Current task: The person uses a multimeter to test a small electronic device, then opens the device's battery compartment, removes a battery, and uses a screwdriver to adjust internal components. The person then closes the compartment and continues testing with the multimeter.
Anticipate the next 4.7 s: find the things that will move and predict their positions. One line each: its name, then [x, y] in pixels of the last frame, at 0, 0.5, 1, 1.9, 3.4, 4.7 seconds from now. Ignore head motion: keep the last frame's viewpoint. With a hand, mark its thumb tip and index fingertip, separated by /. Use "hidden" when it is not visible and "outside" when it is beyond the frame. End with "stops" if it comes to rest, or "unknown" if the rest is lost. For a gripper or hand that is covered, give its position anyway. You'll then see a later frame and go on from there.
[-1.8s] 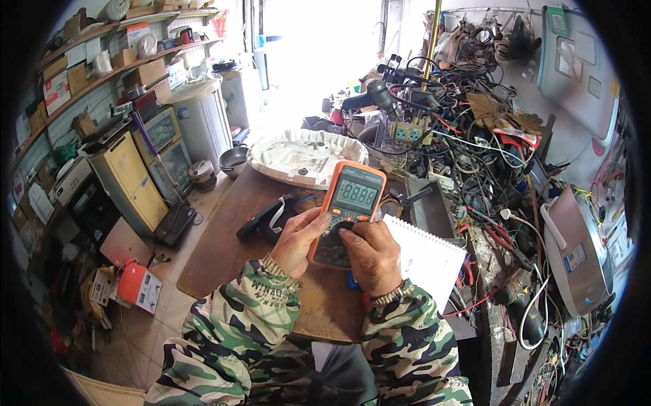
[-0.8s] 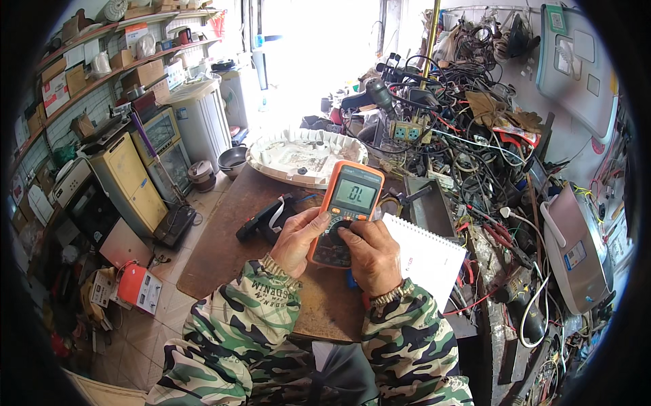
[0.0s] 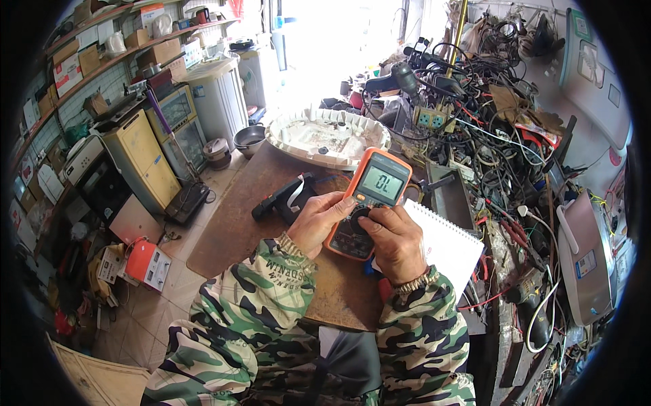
orange digital multimeter: [368, 204] [363, 193] [362, 193] [360, 194] [358, 196] [355, 202]
left hand: [352, 197]/[365, 198] [340, 190]/[356, 188] [339, 190]/[353, 186] [339, 192]/[354, 186] [339, 194]/[353, 187] [342, 200]/[354, 189]
right hand: [374, 234]/[365, 220] [391, 216]/[397, 196] [384, 212]/[387, 196] [383, 214]/[386, 196] [379, 216]/[383, 200] [379, 217]/[381, 201]

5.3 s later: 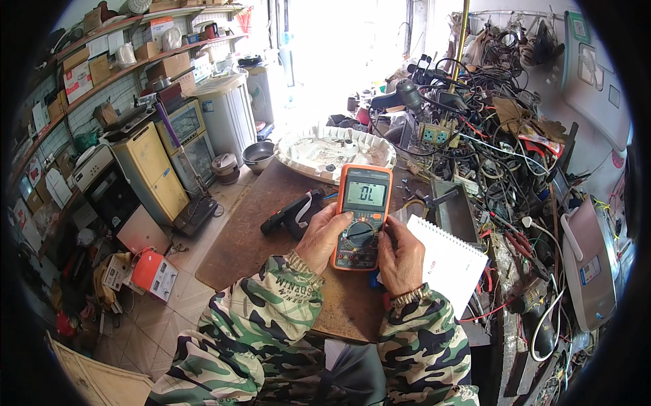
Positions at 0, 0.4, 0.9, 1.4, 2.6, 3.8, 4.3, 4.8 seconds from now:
right hand: [383, 233]/[387, 217] [383, 233]/[385, 216] [383, 233]/[384, 216] [382, 234]/[385, 217] [380, 235]/[382, 216] [363, 245]/[368, 232] [364, 247]/[366, 237] [370, 254]/[361, 240]

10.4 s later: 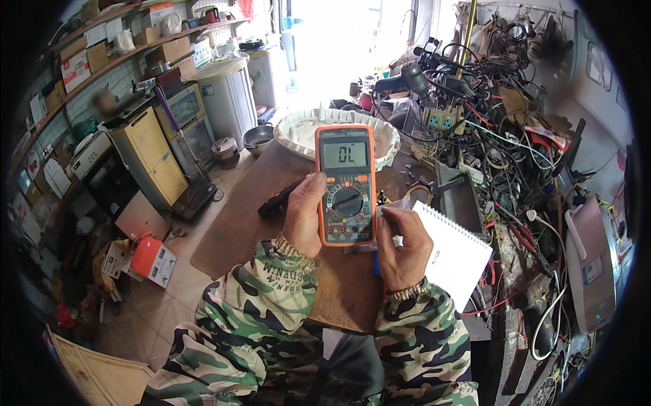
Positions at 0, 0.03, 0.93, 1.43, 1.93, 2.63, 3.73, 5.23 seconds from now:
orange digital multimeter: [346, 186] [348, 186] [367, 198] [372, 201] [373, 199] [364, 196] [310, 171] [257, 163]
clear plastic bag with a blue cell inside: [404, 206] [404, 206] [404, 206] [404, 206] [404, 206] [404, 206] [404, 206] [379, 195]
left hand: [320, 174]/[342, 173] [319, 174]/[342, 173] [353, 192]/[359, 183] [359, 199]/[361, 186] [359, 200]/[362, 186] [338, 185]/[358, 180] [280, 155]/[320, 148] [223, 151]/[265, 134]
right hand: [384, 221]/[387, 208] [382, 220]/[386, 207] [368, 231]/[376, 213] [370, 229]/[380, 231] [371, 223]/[384, 237] [392, 212]/[395, 206] [397, 207]/[397, 202] [383, 176]/[384, 154]

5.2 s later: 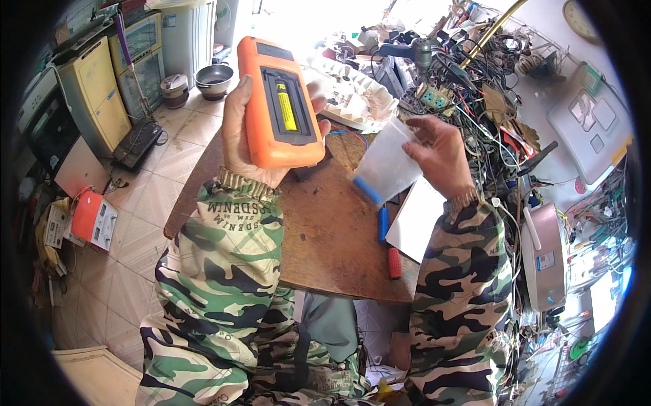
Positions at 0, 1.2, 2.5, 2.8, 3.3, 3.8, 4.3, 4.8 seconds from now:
orange digital multimeter: [281, 104] [291, 110] [308, 116] [310, 121] [379, 145] [393, 159] [397, 163] [377, 138]
clear plastic bag with a blue cell inside: [388, 162] [330, 146] stops
white spiral notebook: [421, 220] [432, 228] [479, 206] stops
blue cylindrical battery: [384, 224] [384, 224] [390, 223] [384, 218] [413, 182] [436, 180] [424, 183] [378, 225]
left hand: [242, 79]/[295, 69] [252, 81]/[307, 69] [268, 81]/[329, 81] [275, 84]/[338, 92] [356, 114]/[396, 110] [386, 136]/[406, 147] [389, 136]/[410, 152] [359, 100]/[397, 113]
right hand: [406, 146]/[406, 124] [423, 266]/[438, 234] [380, 233]/[391, 212] [378, 227]/[379, 204] [403, 187]/[408, 173] [423, 185]/[433, 170] [411, 190]/[417, 177] [375, 236]/[379, 221]

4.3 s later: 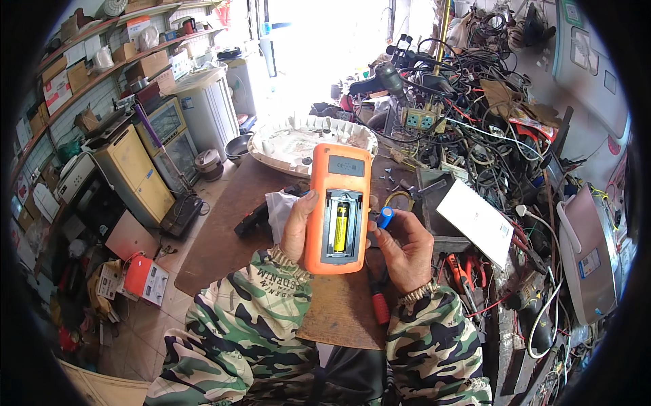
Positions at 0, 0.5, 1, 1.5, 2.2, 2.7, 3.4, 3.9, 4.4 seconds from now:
orange digital multimeter: [338, 209] [305, 192] [301, 187] [288, 183] [310, 190] [325, 198] [337, 206] [333, 204] [324, 200]
blue cylindrical battery: [384, 219] [344, 270] stops
dark gray battery cover: [375, 229] [375, 229] [375, 229] [375, 229] [373, 218] [371, 207] [347, 235] [337, 223] [329, 220]
left hand: [312, 188]/[360, 191] [270, 167]/[326, 160] [261, 162]/[315, 147] [250, 161]/[301, 145] [274, 167]/[328, 158] [297, 172]/[343, 170] [314, 185]/[350, 188] [312, 182]/[350, 182] [299, 181]/[338, 177]
right hand: [377, 229]/[383, 213] [349, 280]/[350, 265] [441, 246]/[444, 244] [376, 240]/[391, 233] [386, 224]/[395, 222] [374, 218]/[382, 181] [357, 233]/[356, 203] [347, 235]/[350, 203] [333, 250]/[339, 207]

